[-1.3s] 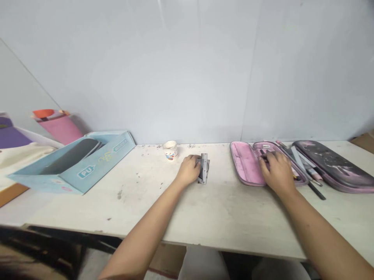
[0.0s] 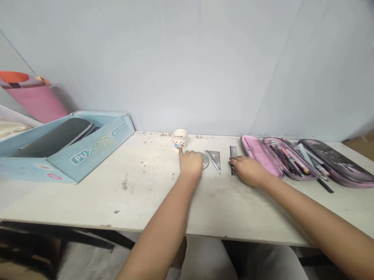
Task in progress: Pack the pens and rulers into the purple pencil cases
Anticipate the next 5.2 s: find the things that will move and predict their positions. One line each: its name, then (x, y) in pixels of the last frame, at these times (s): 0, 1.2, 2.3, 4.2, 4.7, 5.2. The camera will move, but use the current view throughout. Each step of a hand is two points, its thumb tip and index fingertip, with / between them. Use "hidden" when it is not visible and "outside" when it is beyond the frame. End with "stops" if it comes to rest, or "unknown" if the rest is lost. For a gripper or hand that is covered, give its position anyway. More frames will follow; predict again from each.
narrow clear set square: (215, 159) (216, 153) (261, 156) stops
left hand: (198, 161)/(198, 161) (216, 168)/(214, 154) (273, 171)/(267, 159) unknown
right hand: (234, 167)/(231, 166) (215, 148)/(215, 149) (265, 154)/(261, 156) (215, 132)/(204, 144) (217, 132)/(206, 144) (207, 149)/(203, 152)

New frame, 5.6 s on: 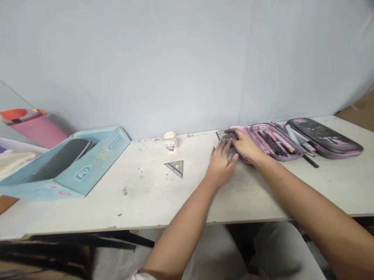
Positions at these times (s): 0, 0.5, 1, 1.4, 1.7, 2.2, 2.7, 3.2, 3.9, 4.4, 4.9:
purple embossed pencil case: (263, 143) (263, 143) (263, 143) (263, 143) (263, 143) (263, 143) (263, 143) (263, 143) (263, 143) (260, 141) (244, 152)
clear straight ruler: (219, 138) (219, 138) (219, 138) (219, 152) (226, 136) (245, 140) (249, 146) (249, 146) (249, 146) (249, 146) (243, 157)
clear protractor: (229, 142) (244, 143) hidden hidden hidden hidden hidden hidden hidden hidden hidden
wide clear set square: (176, 167) (176, 167) (176, 167) (176, 167) (176, 167) (176, 167) (170, 169) (179, 171) (226, 146) (246, 144) (240, 162)
left hand: (236, 154)/(231, 140) (251, 156)/(248, 149) (210, 138)/(219, 137) (206, 139)/(215, 142) (228, 142)/(233, 138) (259, 166)/(254, 153) (196, 173)/(192, 163) (192, 180)/(185, 169) (203, 172)/(201, 161) (234, 151)/(241, 145) (231, 173)/(238, 165)
right hand: (230, 140)/(223, 131) (245, 142)/(241, 135) (232, 127)/(222, 133) (216, 143)/(216, 143) (235, 144)/(229, 134) (253, 144)/(247, 138) (245, 146)/(239, 142) (186, 146)/(183, 154) (230, 141)/(228, 133) (273, 134)/(269, 132) (269, 138)/(267, 138)

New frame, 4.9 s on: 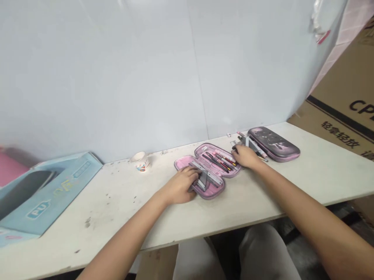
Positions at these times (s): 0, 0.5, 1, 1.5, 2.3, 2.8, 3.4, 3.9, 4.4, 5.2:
purple embossed pencil case: (208, 169) (209, 166) (199, 162) (187, 157) (191, 158) (204, 168) (206, 172) (209, 172) (200, 168) (239, 156)
left hand: (195, 191)/(202, 182) (217, 176)/(213, 150) (209, 156)/(200, 152) (188, 142)/(183, 150) (198, 145)/(189, 150) (224, 160)/(210, 158) (217, 160)/(214, 161) (189, 162)/(195, 160) (166, 161)/(180, 158) (214, 145)/(226, 144)
right hand: (232, 151)/(233, 151) (228, 140)/(219, 148) (227, 140)/(214, 147) (209, 162)/(209, 160) (220, 155)/(216, 157) (232, 149)/(228, 152) (213, 151)/(218, 160) (218, 154)/(219, 158) (212, 176)/(213, 157) (252, 160)/(255, 144)

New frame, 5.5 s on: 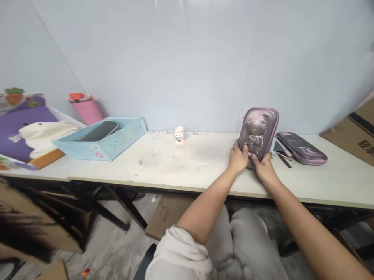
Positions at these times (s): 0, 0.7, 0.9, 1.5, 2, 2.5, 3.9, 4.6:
purple embossed pencil case: (257, 136) (152, 143) (147, 152) (152, 143) stops
purple embossed pencil case: (301, 148) (301, 148) (301, 148) (301, 148) (291, 139) (265, 136) (236, 119) (231, 128)
bunch of pens and rulers: (282, 155) (282, 155) (282, 155) (282, 155) (267, 140) (247, 136) (236, 136) (236, 136)
left hand: (246, 147)/(239, 140) (145, 154)/(139, 146) (143, 155)/(143, 151) (238, 145)/(239, 139) (296, 158)/(282, 140) (267, 153)/(257, 137) (226, 132)/(221, 122) (226, 138)/(228, 129)
right hand: (251, 155)/(262, 147) (150, 159)/(157, 156) (151, 159)/(153, 156) (258, 132)/(252, 136) (299, 140)/(300, 139) (270, 138)/(272, 136) (245, 136)/(251, 126) (248, 137)/(251, 136)

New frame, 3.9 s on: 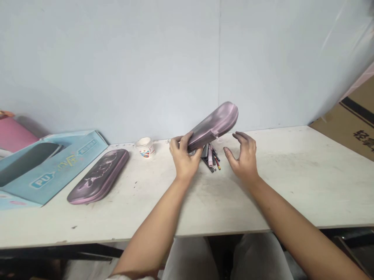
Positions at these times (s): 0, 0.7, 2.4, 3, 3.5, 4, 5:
purple embossed pencil case: (212, 127) (208, 139) (229, 137) (208, 133) (204, 135) (211, 139) (249, 148)
left hand: (201, 146)/(192, 134) (204, 152)/(204, 140) (210, 149)/(207, 138) (212, 148)/(205, 144) (204, 142)/(206, 144) (208, 144)/(197, 142) (224, 140)/(230, 139)
right hand: (226, 150)/(233, 135) (231, 149)/(234, 146) (247, 142)/(243, 141) (249, 143)/(247, 145) (221, 157)/(218, 153) (239, 143)/(239, 146) (282, 151)/(283, 150)

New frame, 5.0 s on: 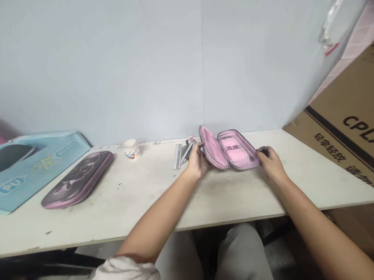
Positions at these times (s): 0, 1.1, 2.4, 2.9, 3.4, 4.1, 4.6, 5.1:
purple embossed pencil case: (228, 149) (250, 156) stops
small pink stationery tube: hidden hidden (201, 163) (200, 159) (201, 157) (204, 155) (184, 166) hidden
left hand: (205, 143)/(212, 142) (206, 158)/(200, 153) (201, 151)/(204, 164) (200, 150)/(204, 162) (209, 158)/(208, 156) (204, 151)/(208, 159) (178, 145)/(185, 150) (185, 147)/(191, 151)
right hand: (257, 152)/(258, 151) (242, 161)/(238, 157) (201, 154)/(198, 151) (201, 154)/(198, 150) (203, 151)/(200, 148) (205, 150)/(201, 147) (213, 161)/(211, 159) (201, 163)/(206, 162)

